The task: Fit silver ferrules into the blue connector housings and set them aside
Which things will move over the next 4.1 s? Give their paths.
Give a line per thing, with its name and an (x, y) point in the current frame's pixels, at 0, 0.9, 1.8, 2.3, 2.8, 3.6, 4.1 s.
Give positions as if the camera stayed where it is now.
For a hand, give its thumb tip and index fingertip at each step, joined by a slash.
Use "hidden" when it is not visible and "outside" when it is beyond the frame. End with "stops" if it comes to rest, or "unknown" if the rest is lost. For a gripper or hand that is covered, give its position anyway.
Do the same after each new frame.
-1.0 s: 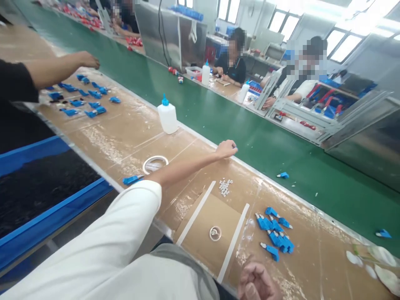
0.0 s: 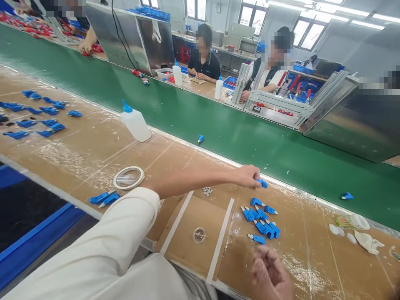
blue connector housing: (262, 182) (185, 213) (166, 201) (173, 212) (174, 219) (178, 220) (158, 197)
thin wooden applicator stick: (200, 235) (200, 235) (195, 230) (209, 228) (202, 229) (201, 230) (200, 231)
left hand: (257, 187)/(253, 185) (208, 211)/(210, 206) (193, 202)/(199, 196) (195, 211)/(201, 211) (192, 218)/(202, 220) (195, 220)/(203, 220) (186, 198)/(190, 196)

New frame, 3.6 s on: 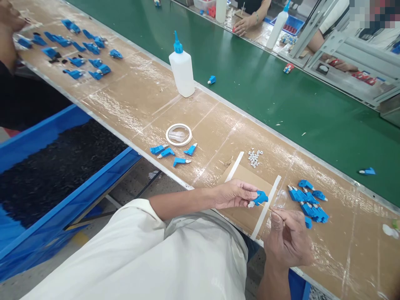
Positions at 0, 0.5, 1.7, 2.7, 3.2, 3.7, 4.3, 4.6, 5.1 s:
blue connector housing: (260, 197) (249, 172) (239, 165) (254, 180) (254, 177) (253, 187) (262, 196) (267, 197) (269, 198)
thin wooden applicator stick: (269, 208) (255, 205) (252, 203) stops
small silver ferrule: hidden hidden (260, 163) (278, 205) hidden hidden (286, 227) (277, 217) (266, 207)
left hand: (261, 197)/(263, 197) (249, 172)/(251, 171) (239, 164)/(242, 163) (252, 179)/(255, 179) (255, 175)/(256, 177) (254, 183)/(258, 184) (261, 194)/(264, 195) (267, 196)/(268, 192) (271, 200)/(273, 191)
right hand: (274, 212)/(272, 214) (259, 208)/(256, 205) (263, 165)/(262, 169) (282, 202)/(280, 202) unknown

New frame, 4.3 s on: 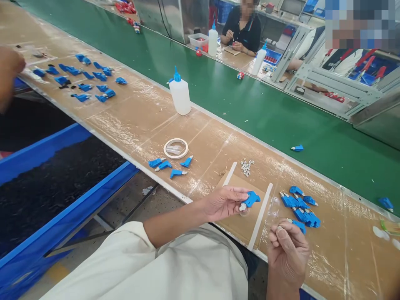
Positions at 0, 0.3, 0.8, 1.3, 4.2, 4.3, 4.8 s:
blue connector housing: (251, 199) (256, 201) (257, 201) (256, 201) (290, 191) (288, 187) (288, 187)
blue connector housing: (386, 203) (386, 203) (386, 203) (386, 203) hidden (340, 170) (309, 178)
small silver ferrule: (275, 227) (267, 218) (258, 212) (254, 210) hidden hidden hidden
left hand: (251, 197)/(254, 199) (255, 198)/(258, 196) (259, 201)/(262, 195) (257, 203)/(260, 194) (292, 183)/(290, 186) (290, 176)/(288, 178) (295, 180)/(288, 195)
right hand: (279, 229)/(279, 227) (270, 221)/(268, 219) (259, 213)/(256, 213) (256, 211)/(253, 214) unknown

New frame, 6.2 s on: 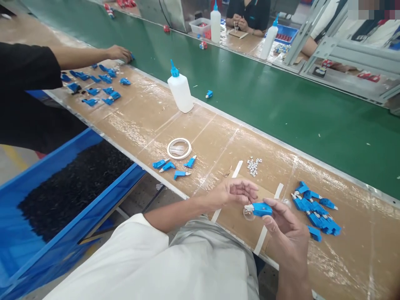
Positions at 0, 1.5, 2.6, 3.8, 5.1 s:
blue connector housing: (261, 209) (237, 191) (253, 205) (237, 186) (238, 185)
thin wooden applicator stick: hidden (251, 212) (260, 215) (251, 213) (250, 212)
left hand: (253, 204)/(257, 198) (236, 191)/(243, 189) (250, 203)/(257, 204) (234, 185)/(240, 185) (236, 182)/(243, 186)
right hand: (261, 213)/(261, 200) (252, 213)/(249, 211) (270, 223)/(268, 225) (259, 218)/(256, 210) (263, 176)/(264, 180)

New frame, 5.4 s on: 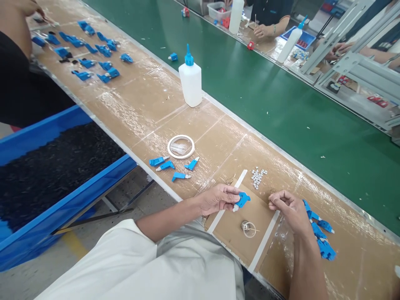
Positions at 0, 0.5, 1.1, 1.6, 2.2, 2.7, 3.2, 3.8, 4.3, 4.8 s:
blue connector housing: (242, 200) (246, 202) (253, 211) (252, 211) (250, 211) (247, 211) (254, 211) (252, 204) (256, 200) (253, 204)
small silver ferrule: (270, 198) (277, 215) (277, 219) (288, 245) (288, 228) (281, 225) (271, 232) hidden hidden hidden
left hand: (242, 199)/(245, 199) (245, 201)/(249, 201) (253, 211)/(258, 208) (252, 211)/(256, 208) (250, 211)/(253, 208) (248, 211)/(253, 209) (253, 211)/(258, 209) (249, 204)/(256, 203) (249, 201)/(256, 197) (251, 210)/(259, 199)
right hand: (270, 194)/(273, 201) (281, 217)/(277, 212) (279, 225)/(274, 221) (289, 248)/(287, 239) (290, 231)/(287, 225) (282, 229)/(280, 225) (272, 233)/(271, 234) (278, 237)/(281, 231) unknown

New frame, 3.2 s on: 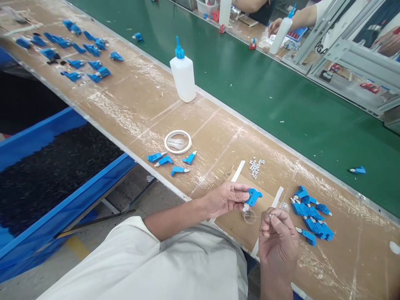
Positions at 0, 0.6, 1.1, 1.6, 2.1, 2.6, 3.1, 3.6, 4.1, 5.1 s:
blue connector housing: (253, 197) (251, 190) (255, 186) (252, 190) (258, 203) (258, 201) (258, 208) (259, 210) (268, 218) (273, 219)
small silver ferrule: (271, 215) hidden hidden hidden (259, 214) (256, 212) hidden hidden hidden hidden
left hand: (252, 196)/(257, 195) (248, 190)/(255, 190) (248, 187)/(255, 184) (250, 194)/(258, 185) (257, 208)/(262, 194) (257, 209)/(261, 193) (258, 214)/(264, 200) (259, 217)/(264, 201) (270, 226)/(273, 211) (276, 229)/(278, 211)
right hand: (272, 215)/(271, 217) (278, 219)/(280, 214) unknown

